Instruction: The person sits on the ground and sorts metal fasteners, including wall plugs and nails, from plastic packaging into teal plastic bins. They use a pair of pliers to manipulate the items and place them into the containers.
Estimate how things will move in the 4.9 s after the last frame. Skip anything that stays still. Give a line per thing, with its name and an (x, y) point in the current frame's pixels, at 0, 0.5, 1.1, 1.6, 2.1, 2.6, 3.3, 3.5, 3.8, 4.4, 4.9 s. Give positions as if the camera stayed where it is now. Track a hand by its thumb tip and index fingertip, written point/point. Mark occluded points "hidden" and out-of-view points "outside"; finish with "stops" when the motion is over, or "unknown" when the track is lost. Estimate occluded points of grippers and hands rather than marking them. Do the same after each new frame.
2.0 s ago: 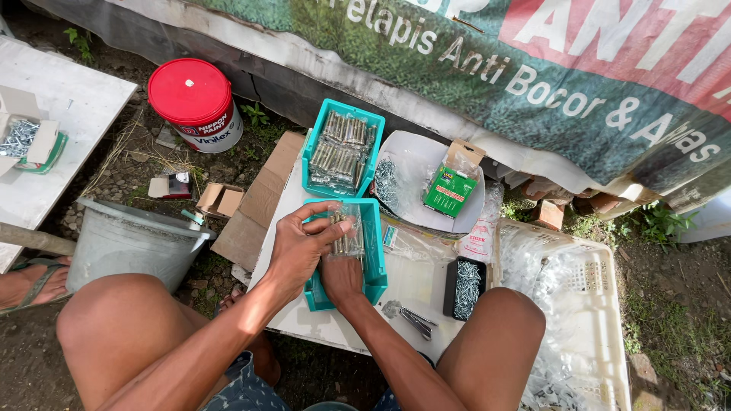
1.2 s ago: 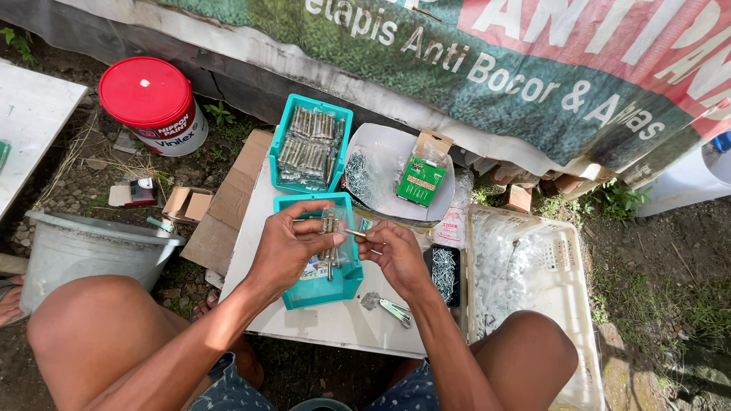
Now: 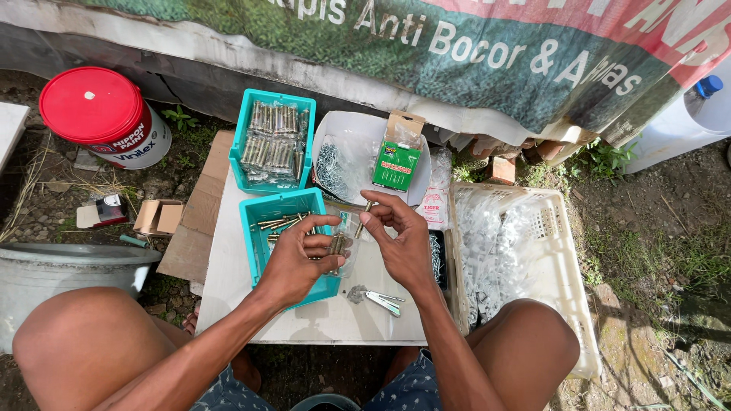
clear plastic bag of anchor bolts: (340, 247) (335, 248) (326, 238) (327, 238) (322, 232) (315, 239) (276, 238) (279, 240) (282, 234) (299, 237) (303, 241)
brass-colored anchor bolt: (363, 220) (348, 242) hidden hidden hidden hidden hidden hidden hidden hidden hidden
brass-colored anchor bolt: hidden hidden hidden hidden hidden hidden hidden hidden (297, 260) (316, 219) (316, 233)
left hand: (340, 262)/(342, 221) (337, 261)/(337, 222) (339, 246)/(326, 212) (338, 245)/(326, 213) (338, 238)/(322, 207) (331, 235)/(315, 211) (294, 236)/(276, 209) (293, 242)/(275, 211) (290, 245)/(278, 212) (306, 247)/(298, 215) (317, 250)/(307, 220)
right hand: (361, 215)/(365, 192) (347, 226)/(338, 220) (344, 256)/(346, 221) (341, 249)/(345, 219) (336, 257)/(341, 225) (330, 262)/(329, 231) (305, 275)/(304, 266) (299, 272)/(301, 267) (288, 269)/(289, 280) (324, 207)/(331, 193) (318, 213)/(314, 207)

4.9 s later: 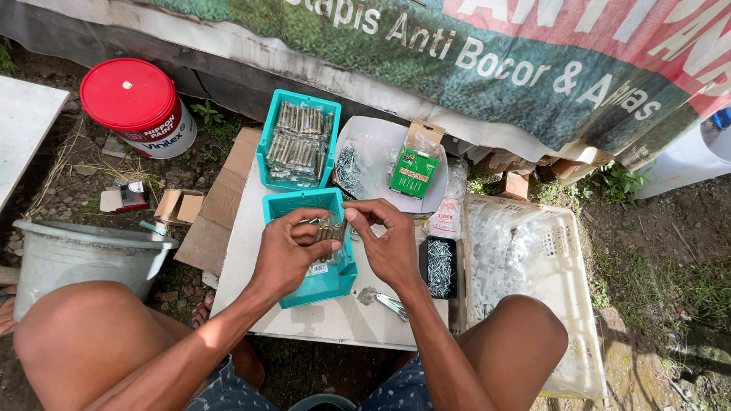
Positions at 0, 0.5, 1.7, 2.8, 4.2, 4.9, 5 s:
clear plastic bag of anchor bolts: (328, 236) (327, 237) (335, 245) (352, 252) (373, 267) (381, 282) (380, 282)
small metal stapler: (392, 305) (392, 305) (392, 305) (392, 305) (420, 259) (414, 256) (413, 256)
left hand: (339, 247)/(331, 217) (345, 240)/(333, 208) (347, 244)/(345, 224) (359, 234)/(360, 228) (377, 252)/(380, 251) (388, 269)/(394, 268) (387, 269)/(393, 268)
right hand: (347, 210)/(343, 203) (353, 210)/(347, 195) (344, 221)/(346, 225) (365, 229)/(374, 217) (419, 264)/(414, 251) (410, 268)/(413, 248) (407, 269)/(412, 247)

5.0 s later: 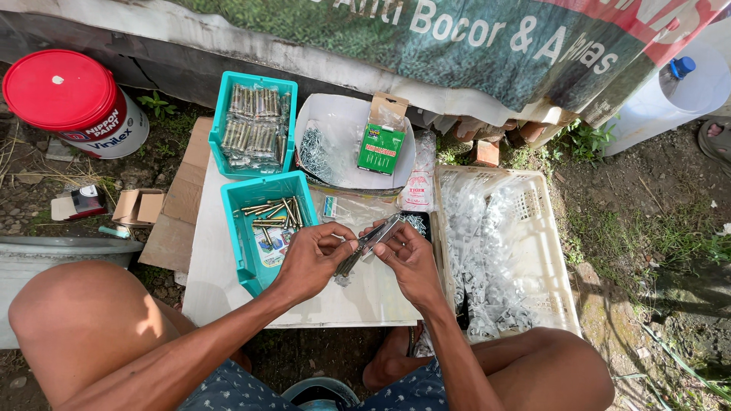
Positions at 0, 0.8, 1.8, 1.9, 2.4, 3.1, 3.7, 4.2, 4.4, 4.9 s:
left hand: (354, 248)/(360, 245) (346, 245)/(353, 243) (345, 243)/(348, 241) (344, 243)/(347, 242) (350, 244)/(352, 241) (346, 236)/(346, 241) stops

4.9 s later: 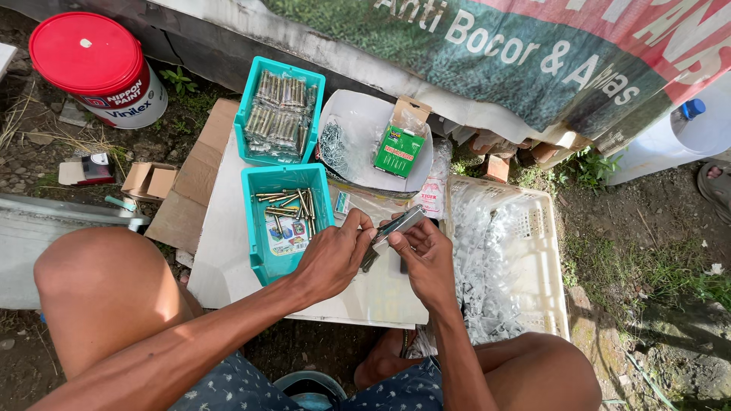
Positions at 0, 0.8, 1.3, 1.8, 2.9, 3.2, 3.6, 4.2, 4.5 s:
small metal stapler: (400, 224) (424, 235) (410, 234) (411, 230) (415, 228) (416, 226) (411, 223) (399, 225) (394, 227)
left hand: (369, 233)/(366, 235) (357, 230)/(359, 235) (377, 243)/(377, 240) (374, 236)/(376, 234) (380, 250)/(376, 237) (376, 246)/(373, 236) (371, 239)/(371, 235) stops
right hand: (391, 232)/(398, 214) (418, 231)/(417, 224) (378, 244)/(386, 233) (377, 236)/(388, 227) (381, 233)/(391, 224) (407, 218)/(401, 213) (421, 217)/(408, 200) (402, 222)/(405, 209) (395, 226)/(399, 214)

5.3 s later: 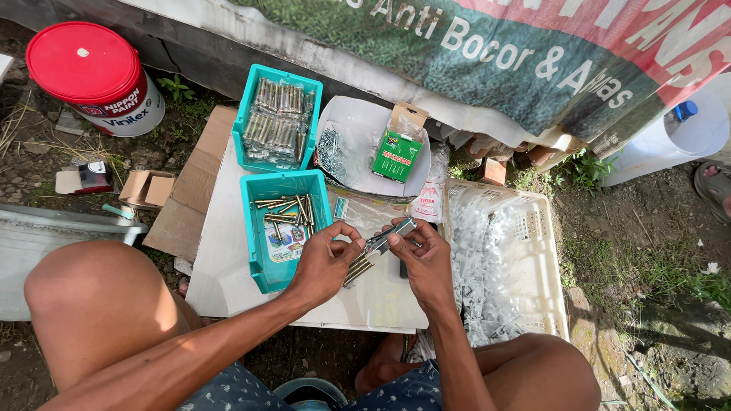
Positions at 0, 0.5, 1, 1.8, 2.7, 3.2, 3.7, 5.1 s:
clear plastic bag of anchor bolts: (358, 266) (359, 267) (358, 266) (359, 267) (353, 263) (331, 241) (283, 130) (279, 135)
small metal stapler: (391, 235) (391, 235) (390, 236) (390, 239) (437, 246) (427, 249) (425, 246) (422, 250)
left hand: (361, 246)/(362, 246) (363, 244)/(364, 246) (361, 243)/(364, 244) (360, 246)/(363, 249) (365, 261)/(358, 238) (344, 232)/(334, 215) (278, 119)/(266, 105) (260, 137)/(269, 117)
right hand: (389, 234)/(394, 220) (387, 235)/(393, 224) (385, 234)/(390, 224) (382, 239)/(389, 231) (443, 236)/(437, 233) (428, 240)/(422, 233) (423, 240)/(419, 233) (417, 243)/(414, 237)

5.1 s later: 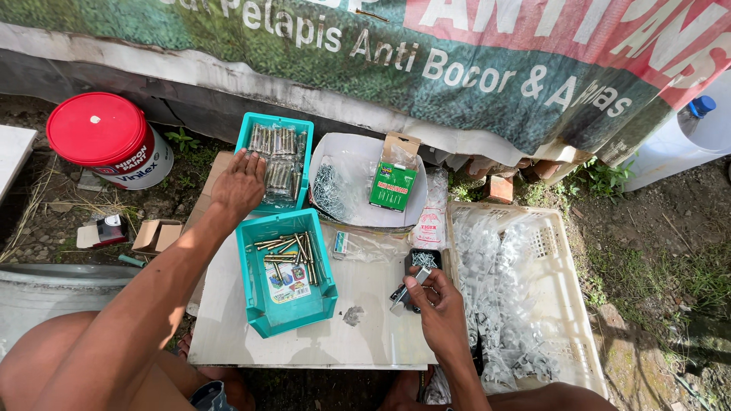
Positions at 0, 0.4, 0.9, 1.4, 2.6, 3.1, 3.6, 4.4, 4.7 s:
small metal stapler: (410, 289) (408, 296) (391, 312) (378, 319) stops
small empty clear plastic bag: hidden hidden hidden hidden (341, 206) (349, 196) (365, 194) (309, 243) (264, 228)
left hand: (256, 180)/(264, 160) (244, 184)/(264, 158) (274, 251)/(283, 235) (282, 296)/(283, 289) (289, 291)/(289, 278) (290, 293)/(291, 274) (288, 275)/(289, 264) (297, 245)/(304, 243) (262, 227)/(269, 217)
right hand: (409, 279)/(407, 271) (405, 285)/(404, 279) (382, 301)/(394, 303) (373, 320)/(383, 309) (341, 208)/(344, 206) (350, 193)/(353, 196) (371, 188)/(371, 186) (324, 235)/(314, 232) (290, 276)/(283, 266)

